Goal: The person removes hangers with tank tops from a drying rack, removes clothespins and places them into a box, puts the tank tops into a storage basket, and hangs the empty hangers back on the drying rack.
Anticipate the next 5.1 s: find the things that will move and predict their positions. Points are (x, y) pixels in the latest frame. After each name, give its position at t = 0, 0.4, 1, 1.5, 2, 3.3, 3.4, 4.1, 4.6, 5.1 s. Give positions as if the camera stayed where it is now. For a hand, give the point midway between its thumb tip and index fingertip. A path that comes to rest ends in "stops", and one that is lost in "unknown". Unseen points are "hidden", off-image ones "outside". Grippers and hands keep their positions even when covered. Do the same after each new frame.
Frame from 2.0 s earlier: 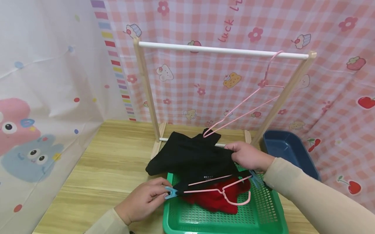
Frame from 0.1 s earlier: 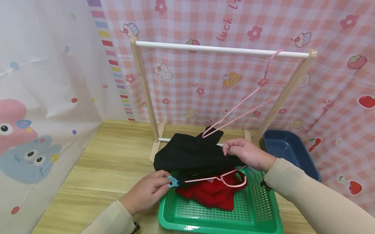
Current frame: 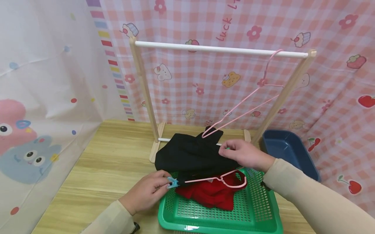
black tank top: (196, 156) (195, 156) (197, 156) (200, 157) (201, 157) (204, 158) (204, 158) (206, 159) (207, 159) (212, 159)
right hand: (218, 152) (216, 162) (222, 153) (224, 149) (221, 148) (225, 147) (223, 148) (218, 148) (221, 150) (224, 148)

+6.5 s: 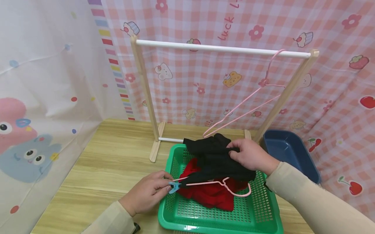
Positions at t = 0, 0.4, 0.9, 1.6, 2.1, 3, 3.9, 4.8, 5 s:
black tank top: (216, 161) (218, 160) (223, 162) (220, 168) (219, 170) (221, 167) (220, 171) (222, 182) (222, 183)
pink wire hanger: (221, 182) (221, 181) (222, 183) (222, 186) (222, 190) (223, 189) (224, 193) stops
right hand: (225, 150) (227, 146) (235, 150) (225, 155) (218, 161) (229, 166) (221, 158) (220, 171) (224, 171)

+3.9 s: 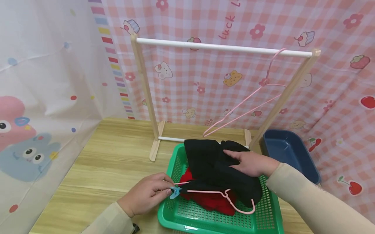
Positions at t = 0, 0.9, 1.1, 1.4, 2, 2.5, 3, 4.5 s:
black tank top: (220, 170) (222, 181) (223, 183) (224, 180) (223, 173) stops
pink wire hanger: (224, 192) (224, 196) (224, 195) (225, 189) (224, 174) (225, 174) (223, 172) (222, 171)
blue clothespin: (175, 192) (176, 192) (176, 192) (176, 190) (175, 180) stops
right hand: (221, 158) (220, 170) (224, 171) (234, 158) (251, 172) (251, 162) (254, 153) (247, 176)

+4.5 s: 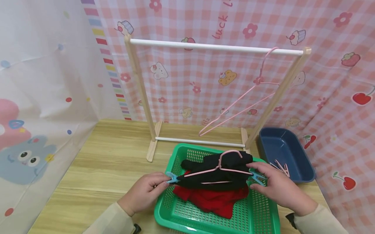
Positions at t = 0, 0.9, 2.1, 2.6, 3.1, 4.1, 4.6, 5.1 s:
pink wire hanger: (219, 170) (216, 168) (215, 164) stops
blue clothespin: (257, 177) (252, 174) (252, 167) (252, 162) (252, 162) (253, 162) (254, 163) (270, 156)
right hand: (243, 174) (240, 170) (239, 164) (243, 161) (244, 159) (245, 158) (249, 158) (264, 151)

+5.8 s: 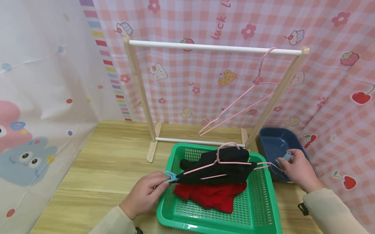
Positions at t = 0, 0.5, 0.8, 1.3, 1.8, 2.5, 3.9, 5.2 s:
black tank top: (220, 168) (220, 167) (220, 167) (220, 167) (220, 167) (220, 167) (216, 167) (229, 164)
blue clothespin: (285, 158) (278, 166) (277, 166) (275, 168) (275, 167) (275, 171) stops
right hand: (277, 153) (270, 163) (269, 163) (269, 165) (269, 166) (270, 153) (232, 164) (174, 173)

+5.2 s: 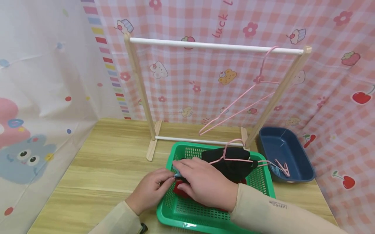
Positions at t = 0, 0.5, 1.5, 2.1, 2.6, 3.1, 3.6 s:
black tank top: (230, 163) (230, 162) (235, 161) (211, 169) (219, 168) stops
blue clothespin: (177, 174) (181, 175) (191, 178) (231, 161) (270, 158) (288, 157) (281, 163)
right hand: (174, 172) (174, 175) (183, 175) (224, 153) (264, 146) (279, 150) (274, 158)

